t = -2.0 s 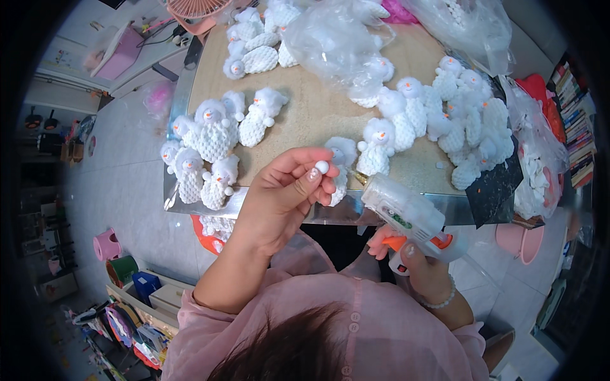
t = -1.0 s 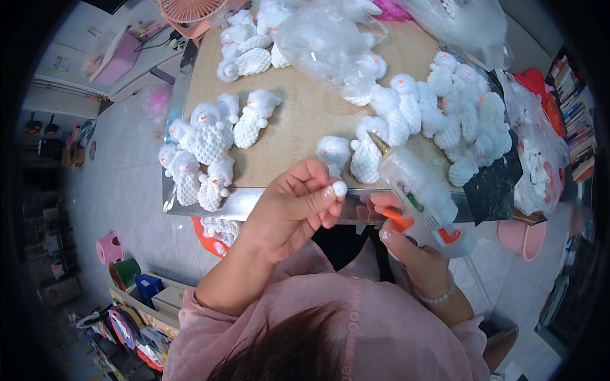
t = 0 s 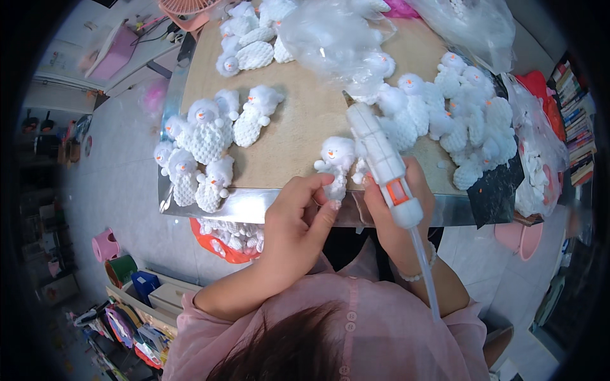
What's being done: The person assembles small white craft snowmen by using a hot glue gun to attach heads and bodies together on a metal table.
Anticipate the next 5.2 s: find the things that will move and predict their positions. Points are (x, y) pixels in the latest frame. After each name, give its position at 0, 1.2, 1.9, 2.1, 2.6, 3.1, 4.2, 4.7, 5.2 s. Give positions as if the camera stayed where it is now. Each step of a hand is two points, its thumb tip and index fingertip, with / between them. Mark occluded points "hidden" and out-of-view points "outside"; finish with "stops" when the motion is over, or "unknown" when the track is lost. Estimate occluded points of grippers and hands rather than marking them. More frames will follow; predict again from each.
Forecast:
white hot glue gun with orange trigger: (383, 162) (423, 175) (501, 220) (493, 213) (482, 217) (477, 211) (479, 212) (478, 204) (487, 189)
small white pom-pom: (358, 178) (346, 173) hidden hidden hidden hidden hidden hidden hidden
white craft snowman: (335, 169) (330, 171) (265, 144) (242, 136) (284, 140) stops
crumpled clear plastic bag: (334, 41) (334, 41) (334, 41) (334, 41) (334, 41) (336, 15) outside outside outside
white craft snowman: (374, 76) (374, 76) (374, 76) (374, 76) (374, 76) (374, 76) (374, 76) (374, 76) (343, 50)
left hand: (331, 207)/(328, 180) (317, 197)/(315, 181) (246, 163)/(243, 161) (225, 156)/(220, 153) (354, 93)/(371, 76) (336, 49)/(331, 12) outside (369, 167)/(350, 133) (341, 70)/(329, 58)
right hand: (370, 184)/(384, 170) (389, 193)/(405, 174) (464, 214)/(468, 205) (456, 214)/(459, 197) (446, 218)/(448, 196) (447, 218)/(446, 200) (450, 219)/(454, 202) (448, 210)/(449, 190) (455, 207)/(445, 175)

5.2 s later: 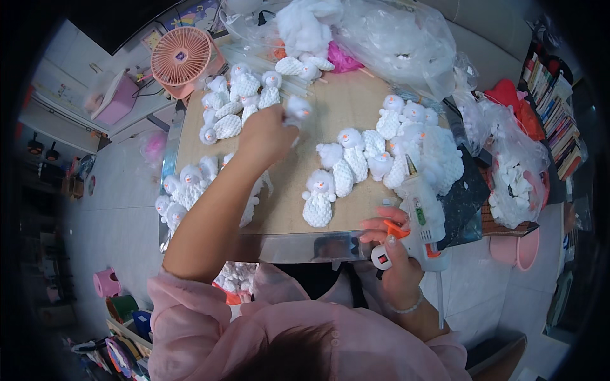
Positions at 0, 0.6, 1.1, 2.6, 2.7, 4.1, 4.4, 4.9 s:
white hot glue gun with orange trigger: (424, 215) (446, 217) (451, 218) (431, 203) (449, 209) (486, 226) (486, 221) (384, 187)
white craft snowman: (294, 116) (342, 126) (376, 176) (350, 224) stops
handful of white pom-poms: hidden hidden hidden hidden hidden hidden (402, 29) (292, 256)
left hand: (294, 134)/(286, 123) (338, 155)/(340, 140) (362, 188)/(363, 174) (321, 181)/(333, 144) (361, 117)/(378, 98) (399, 31)/(397, 33) (403, 18)/(408, 20) (306, 231)/(324, 233)
right hand: (389, 236)/(384, 210) (415, 223)/(419, 215) (420, 221)/(421, 210) (398, 212)/(388, 191) (412, 215)/(400, 194) (464, 227)/(455, 214) (465, 224)/(456, 211) (360, 216)/(360, 194)

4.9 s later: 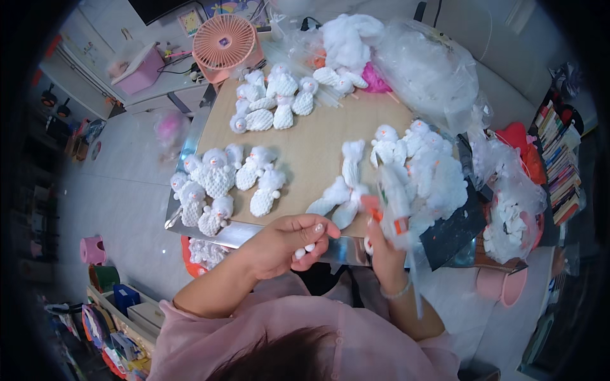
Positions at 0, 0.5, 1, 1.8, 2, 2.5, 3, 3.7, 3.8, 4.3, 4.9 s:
white hot glue gun with orange trigger: (395, 202) (390, 215) (388, 266) (414, 240) (411, 227) (404, 229) (404, 234) (386, 260) (385, 260) (385, 258) (381, 192)
white craft snowman: (351, 207) (360, 212) stops
handful of white pom-poms: (305, 251) (314, 245) (313, 223) (321, 209) (334, 204) (343, 209) (333, 216) (317, 229) (318, 228) (317, 227) (333, 240)
left hand: (323, 228)/(338, 233) (328, 223)/(338, 224) (326, 220)/(332, 215) (339, 213)/(340, 209) (346, 206)/(344, 202) (352, 211)/(352, 202) (348, 209)/(349, 198) (324, 212)/(335, 208) (326, 212)/(336, 208) (333, 219)/(340, 214) (353, 245)/(354, 244)
right hand: (369, 225)/(372, 205) (369, 232)/(364, 219) (370, 288)/(365, 264) (395, 257)/(387, 240) (392, 241)/(389, 223) (384, 242)/(385, 220) (382, 247)/(384, 226) (375, 284)/(368, 263) (374, 285)/(367, 266) (375, 280)/(368, 269) (375, 209)/(380, 190)

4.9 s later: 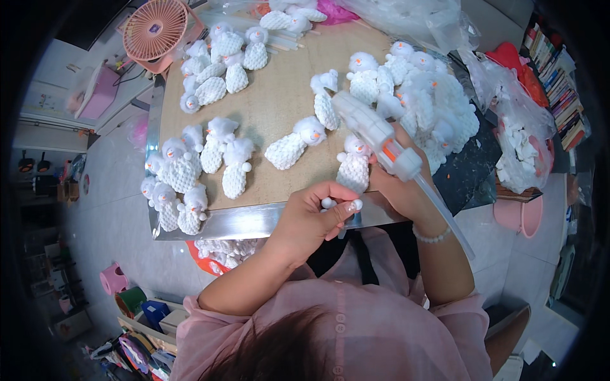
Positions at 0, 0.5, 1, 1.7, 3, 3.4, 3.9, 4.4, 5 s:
white hot glue gun with orange trigger: (375, 133) (373, 164) (376, 157) (375, 158) (409, 165) (417, 172) (420, 181) (398, 186) (423, 199)
white craft snowman: (355, 164) (345, 178) (342, 177) (342, 173) (223, 180) stops
white craft snowman: (295, 143) (295, 143) (295, 143) (295, 143) (295, 143) (309, 143) (346, 166) (345, 178) (338, 179)
handful of white pom-poms: (329, 204) (302, 198) hidden hidden hidden hidden hidden (313, 201) (302, 214)
left hand: (354, 205)/(356, 203) (328, 195)/(329, 188) (336, 194)/(330, 186) (341, 191)/(338, 178) (298, 195)/(293, 181) (311, 164)/(301, 149) (352, 188)/(335, 189) (334, 197)/(325, 194) (297, 192)/(316, 184)
right hand: (373, 156)/(373, 131) (371, 188)/(381, 160) (365, 190)/(382, 169) (364, 190)/(382, 169) (381, 192)/(385, 170) (390, 195)/(396, 172) (383, 199)/(395, 177) (362, 212)/(370, 188) (402, 229)/(384, 204)

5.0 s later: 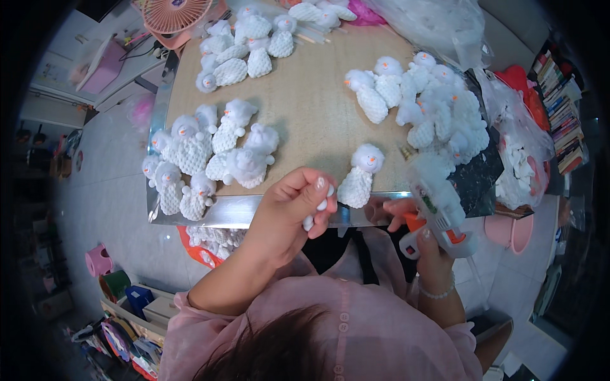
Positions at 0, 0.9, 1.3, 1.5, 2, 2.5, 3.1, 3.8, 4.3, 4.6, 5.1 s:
white hot glue gun with orange trigger: (437, 203) (418, 222) (422, 194) (418, 190) (411, 189) (416, 192) (414, 228) (442, 210) (428, 194) (397, 168) (383, 167)
handful of white pom-poms: (319, 207) (323, 195) (318, 173) (325, 171) (330, 176) (317, 175) (317, 208) (329, 231) (340, 249) hidden hidden
left hand: (317, 184)/(335, 178) (341, 180)/(349, 174) (336, 171)/(332, 167) (339, 170)/(335, 167) (347, 178)/(342, 170) (336, 174)/(333, 164) (327, 171)/(339, 171) (349, 188)/(358, 189) (366, 211)/(362, 208) (353, 198)/(352, 185) (352, 198)/(353, 183)
right hand: (416, 230)/(399, 204) (410, 246)/(391, 230) (408, 218)/(390, 201) (406, 211)/(383, 200) (399, 212)/(379, 198) (400, 215)/(383, 201) (420, 255)/(382, 234) (398, 235)/(396, 202) (389, 218)/(391, 208) (386, 184)/(397, 174) (378, 184)/(389, 172)

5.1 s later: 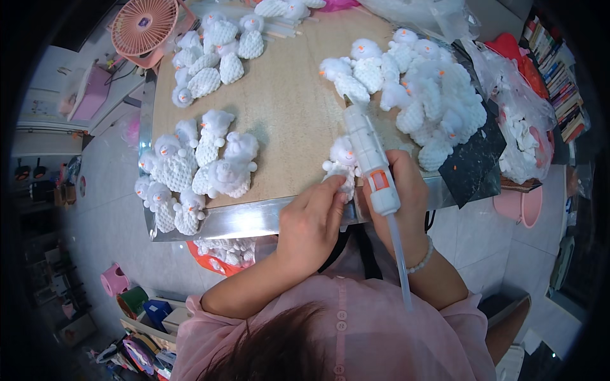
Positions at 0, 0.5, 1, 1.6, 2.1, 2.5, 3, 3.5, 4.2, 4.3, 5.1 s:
white hot glue gun with orange trigger: (372, 158) (368, 162) (378, 161) (408, 168) (430, 181) (431, 178) (439, 174) (436, 185) (433, 187) (431, 187) (412, 180)
white craft snowman: (341, 168) (334, 164) (336, 164) (338, 166) (332, 161) (196, 150) stops
white craft snowman: (230, 63) (230, 63) (230, 63) (230, 63) (230, 63) (230, 63) (230, 63) (256, 62) (301, 142) (316, 168) (346, 173)
white craft snowman: (251, 38) (251, 38) (251, 38) (251, 38) (251, 38) (251, 38) (251, 38) (269, 38) (298, 94) (325, 119) (325, 122)
left hand: (342, 195)/(341, 180) (341, 194)/(340, 178) (339, 195)/(338, 178) (326, 197)/(317, 189) (329, 195)/(322, 189) (200, 175)/(195, 173) (299, 129)/(312, 118) (253, 76)/(245, 78) (279, 113)/(292, 97) (310, 143)/(317, 123) (327, 191)/(323, 186)
right hand: (368, 177)/(379, 163) (362, 178)/(372, 164) (367, 181)/(379, 161) (382, 185)/(395, 171) (403, 196)/(410, 177) (406, 196)/(409, 179) (409, 200)/(405, 173) (408, 208)/(405, 185) (408, 213)/(404, 191) (406, 210)/(401, 188) (382, 208)/(376, 176)

